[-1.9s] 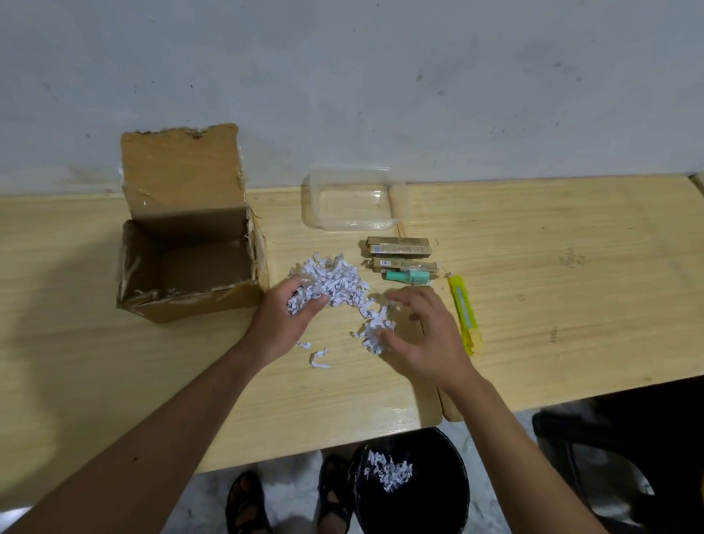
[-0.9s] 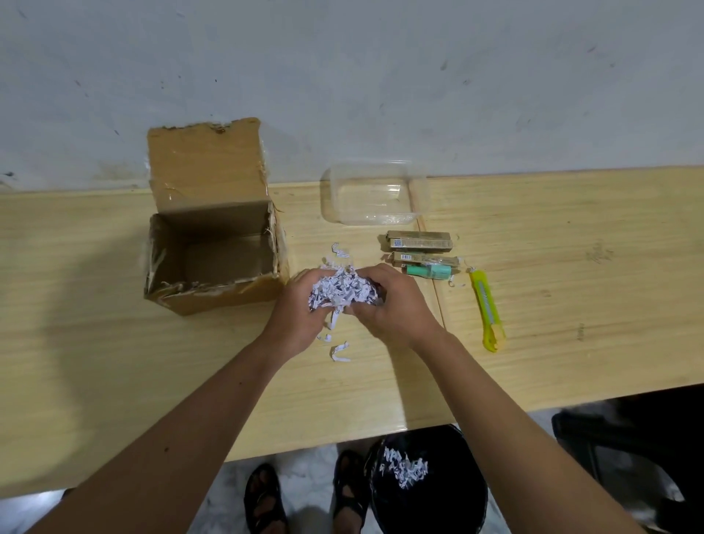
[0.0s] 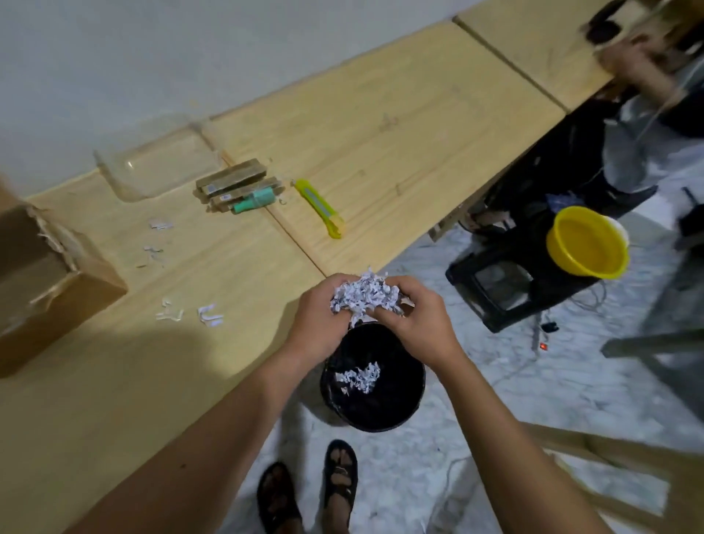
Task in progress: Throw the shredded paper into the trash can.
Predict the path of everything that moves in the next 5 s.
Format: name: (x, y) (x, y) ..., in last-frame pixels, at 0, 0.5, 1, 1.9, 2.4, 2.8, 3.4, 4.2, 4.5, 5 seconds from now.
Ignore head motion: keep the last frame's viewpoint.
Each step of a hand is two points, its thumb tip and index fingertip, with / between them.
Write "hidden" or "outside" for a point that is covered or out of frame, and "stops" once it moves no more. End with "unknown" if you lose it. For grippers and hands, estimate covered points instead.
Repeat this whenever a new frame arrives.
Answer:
pile of white shredded paper: (365, 295) (396, 356) (384, 363) (364, 377) stops
small bunch of paper scraps: (207, 315) (207, 315) (207, 315) (207, 315) (187, 313) (183, 298) (162, 252) (295, 285) (398, 317) (402, 373)
left hand: (344, 312)/(361, 285) (411, 373)/(419, 348) (431, 385)/(432, 358) (235, 316)/(220, 296) (145, 353)/(135, 315) (149, 345)/(138, 312) (148, 343)/(137, 312) (241, 304)/(241, 275) (318, 288)/(320, 259) (332, 284)/(335, 255)
right hand: (370, 309)/(377, 289) (433, 374)/(441, 351) (443, 382)/(446, 362) (295, 314)/(294, 290) (190, 323)/(162, 295) (178, 299)/(181, 299) (147, 279)/(143, 230) (287, 290)/(285, 287) (382, 318)/(381, 315) (401, 378)/(400, 372)

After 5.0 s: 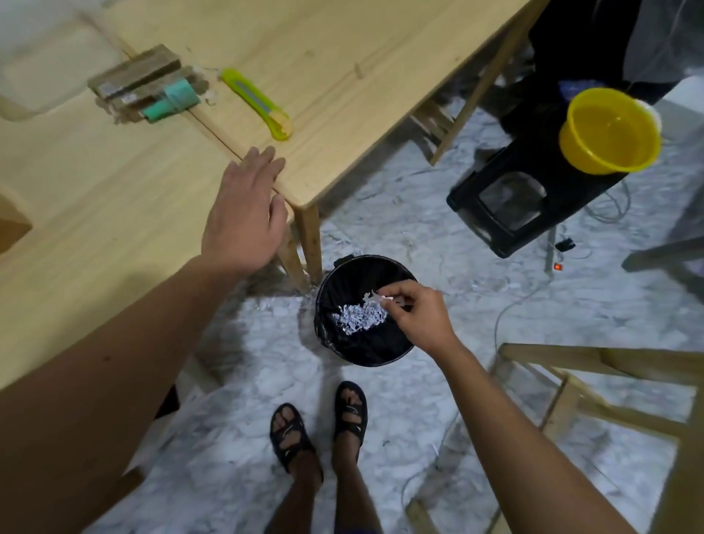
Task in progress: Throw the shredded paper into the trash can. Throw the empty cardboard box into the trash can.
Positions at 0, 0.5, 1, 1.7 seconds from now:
left hand: (276, 194)/(276, 159) (279, 196)/(278, 162) (207, 211)/(178, 167) (171, 199)/(126, 161)
right hand: (382, 302)/(380, 296) (381, 291)/(379, 280) (263, 160)/(262, 148) (206, 92)/(200, 70)

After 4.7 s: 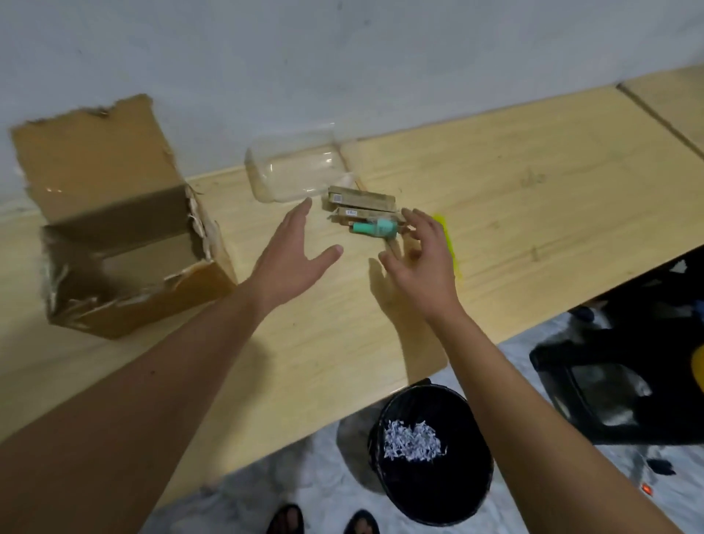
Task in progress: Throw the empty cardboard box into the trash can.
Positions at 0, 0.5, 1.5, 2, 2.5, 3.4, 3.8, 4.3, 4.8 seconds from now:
brown cardboard box: (134, 264) (134, 264) (134, 264) (152, 278) (199, 284) (502, 313) (491, 427) (418, 444) (418, 444)
left hand: (341, 247)/(309, 199) (345, 252)/(326, 202) (42, 212)/outside outside/(2, 216) (65, 291)/(59, 255) (549, 303)/(516, 260) (548, 437)/(531, 396) (527, 421)/(509, 376) (393, 280)/(385, 240)
right hand: (382, 256)/(402, 214) (373, 253)/(391, 211) (130, 216)/(152, 175) (155, 186)/(140, 174) (169, 252)/(197, 217) (669, 343)/(682, 323) (634, 494)/(658, 477) (579, 485)/(598, 465) (508, 331)/(528, 308)

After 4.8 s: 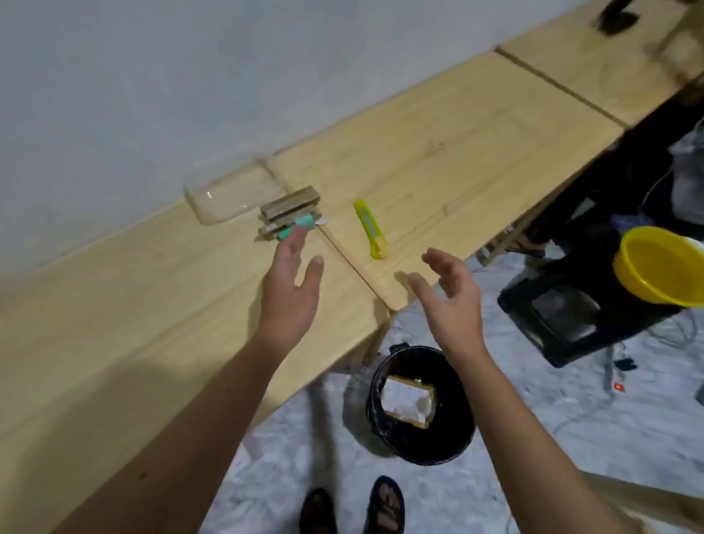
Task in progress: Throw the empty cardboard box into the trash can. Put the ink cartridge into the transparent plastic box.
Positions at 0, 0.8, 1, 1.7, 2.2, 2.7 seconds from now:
bundle of brown and teal ink cartridges: (290, 212) (286, 218) (286, 220) (221, 170) (228, 195) (233, 186)
left hand: (317, 259)/(304, 230) (228, 265)/(197, 245) stops
right hand: (412, 273)/(425, 253) (287, 240)/(285, 202) (289, 241)/(285, 204) (230, 193)/(217, 153) (235, 214)/(221, 180) (234, 192)/(225, 169)

